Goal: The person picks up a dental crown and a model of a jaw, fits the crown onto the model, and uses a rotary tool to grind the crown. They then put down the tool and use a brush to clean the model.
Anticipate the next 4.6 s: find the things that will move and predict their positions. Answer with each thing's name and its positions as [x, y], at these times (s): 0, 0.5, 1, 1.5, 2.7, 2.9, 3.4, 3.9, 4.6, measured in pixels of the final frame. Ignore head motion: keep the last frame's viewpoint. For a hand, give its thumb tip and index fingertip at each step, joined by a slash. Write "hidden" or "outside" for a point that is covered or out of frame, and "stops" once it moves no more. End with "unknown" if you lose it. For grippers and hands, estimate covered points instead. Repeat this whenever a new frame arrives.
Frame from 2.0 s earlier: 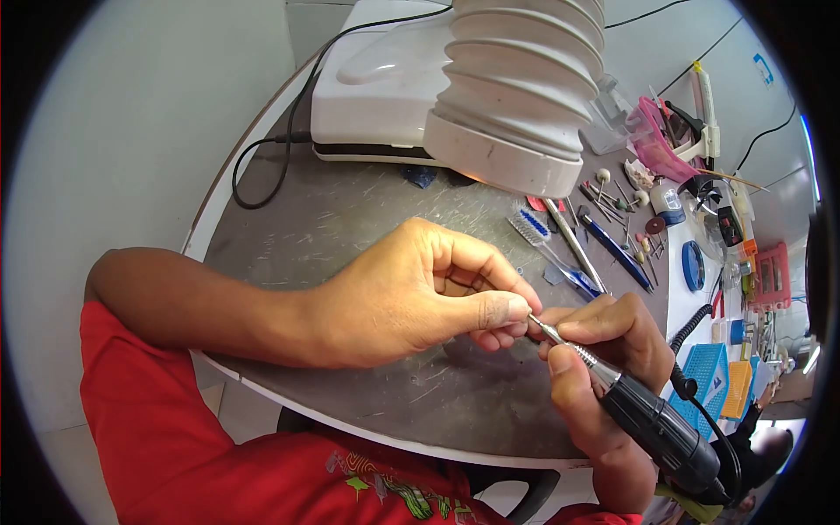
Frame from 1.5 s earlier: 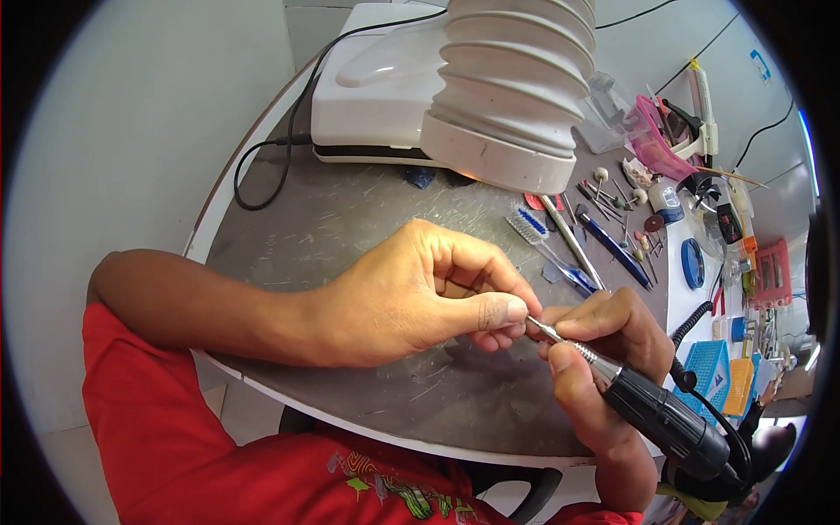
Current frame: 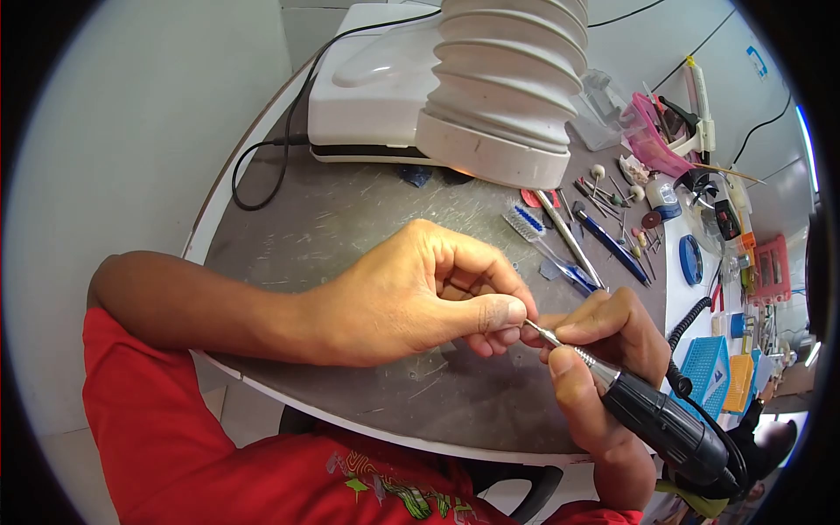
right hand: [552, 361]/[570, 335] [571, 368]/[585, 342] [570, 366]/[583, 340] [546, 365]/[564, 336] [567, 372]/[583, 347] [551, 366]/[568, 344] [548, 367]/[569, 341] [573, 377]/[589, 348] [551, 367]/[569, 344]

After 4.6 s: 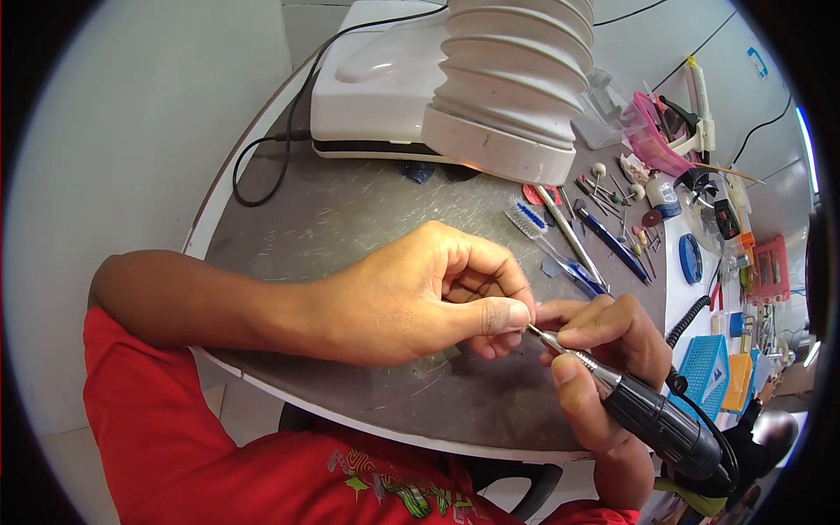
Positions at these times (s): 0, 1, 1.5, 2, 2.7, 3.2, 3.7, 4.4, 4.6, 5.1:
black and silver rotary tool: [637, 407] [640, 415] [641, 408] [660, 410] [644, 425] [636, 419] [626, 419] stops
right hand: [555, 364]/[572, 341] [568, 375]/[582, 346] [557, 370]/[569, 344] [587, 370]/[602, 344] [570, 369]/[587, 344] [560, 369]/[575, 346] [545, 374]/[564, 345] stops

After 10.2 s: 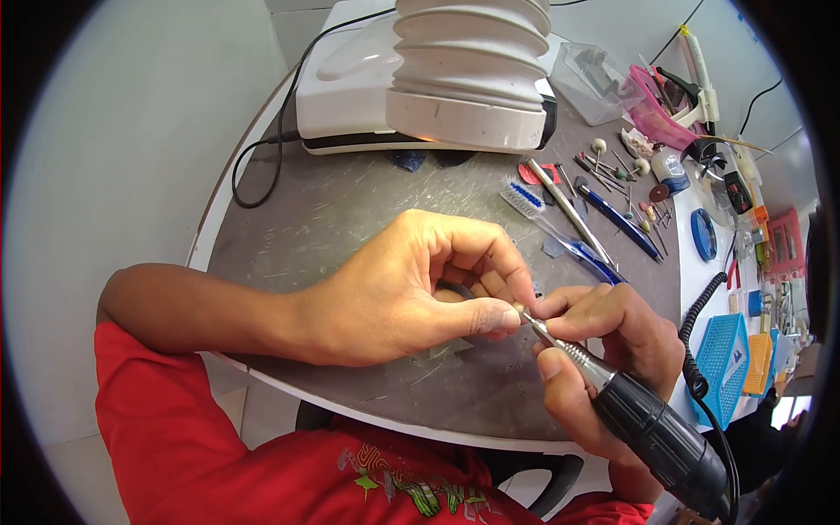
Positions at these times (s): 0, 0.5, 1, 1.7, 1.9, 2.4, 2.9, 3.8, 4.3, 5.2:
black and silver rotary tool: [633, 412] [633, 413] [646, 413] [645, 413] [640, 409] [644, 413] [743, 357] [681, 296] [683, 291] [686, 280]
small ivory dental crown: [518, 308] [519, 311] [519, 302] [520, 301] [522, 304] [522, 301] [523, 292] [526, 268] [525, 265] [525, 237]
blue and clear toothbrush: [560, 236] [560, 236] [560, 236] [560, 236] [560, 236] [560, 236] [560, 236] [560, 236] [612, 216] [601, 249]
left hand: [513, 327]/[522, 307] [511, 331]/[522, 307] [514, 323]/[524, 303] [517, 316]/[527, 300] [519, 318]/[529, 301] [517, 316]/[528, 303] [520, 302]/[545, 291] [525, 274]/[542, 260] [518, 269]/[533, 256] [515, 241]/[523, 243]
right hand: [541, 361]/[561, 332] [539, 364]/[559, 334] [552, 366]/[572, 338] [553, 362]/[575, 333] [547, 359]/[566, 327] [553, 362]/[572, 334] [722, 339]/[712, 361] [662, 299]/[677, 282] [653, 274]/[655, 254] [648, 325]/[657, 279]

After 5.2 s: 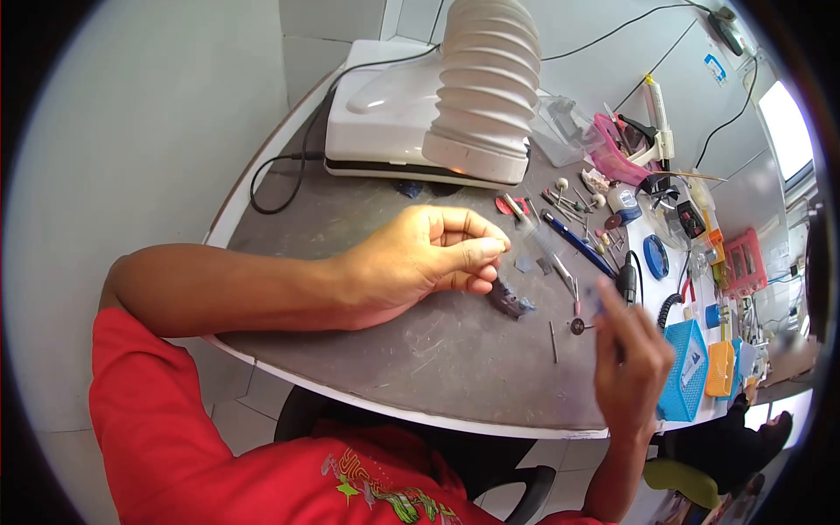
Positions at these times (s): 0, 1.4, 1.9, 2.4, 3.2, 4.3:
gray dental jaw model: [508, 301] [508, 301] [508, 301] [508, 301] [504, 289] [518, 272]
blue and clear toothbrush: [562, 266] [568, 229] stops
left hand: [499, 248]/[503, 252] [570, 273]/[568, 266] [553, 285]/[557, 284] [499, 329]/[535, 289] [493, 301]/[509, 284] [536, 254]/[525, 262]
right hand: [604, 319]/[608, 279] [573, 291]/[587, 271] [574, 307]/[588, 300] [551, 320]/[552, 311] [571, 292]/[571, 279] [562, 300]/[561, 290]

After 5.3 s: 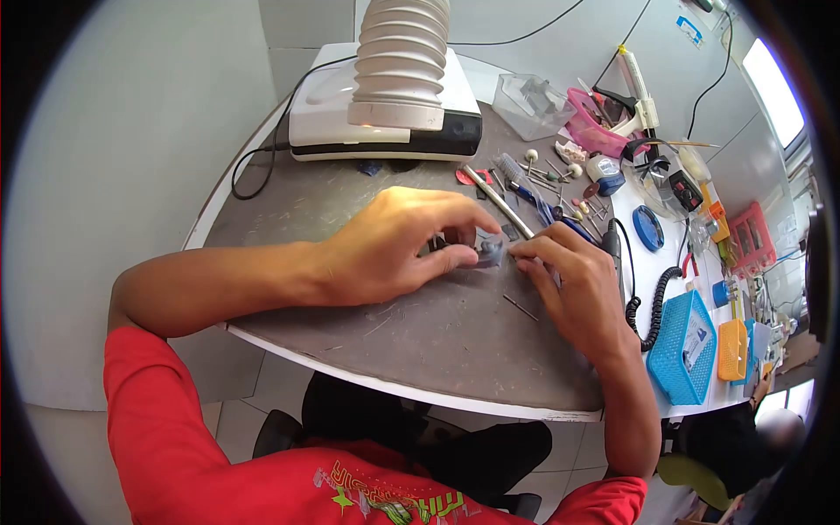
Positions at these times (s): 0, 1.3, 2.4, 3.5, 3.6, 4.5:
gray dental jaw model: [483, 248] [474, 247] [512, 215] [522, 230] stops
left hand: [466, 254]/[495, 222] [441, 252]/[461, 234] [511, 227]/[521, 192] [518, 237]/[522, 201] stops
right hand: [527, 264]/[525, 251] [525, 268]/[528, 251] [563, 239]/[565, 229] [546, 240]/[536, 241] [544, 243]/[535, 244] [544, 241]/[537, 250]

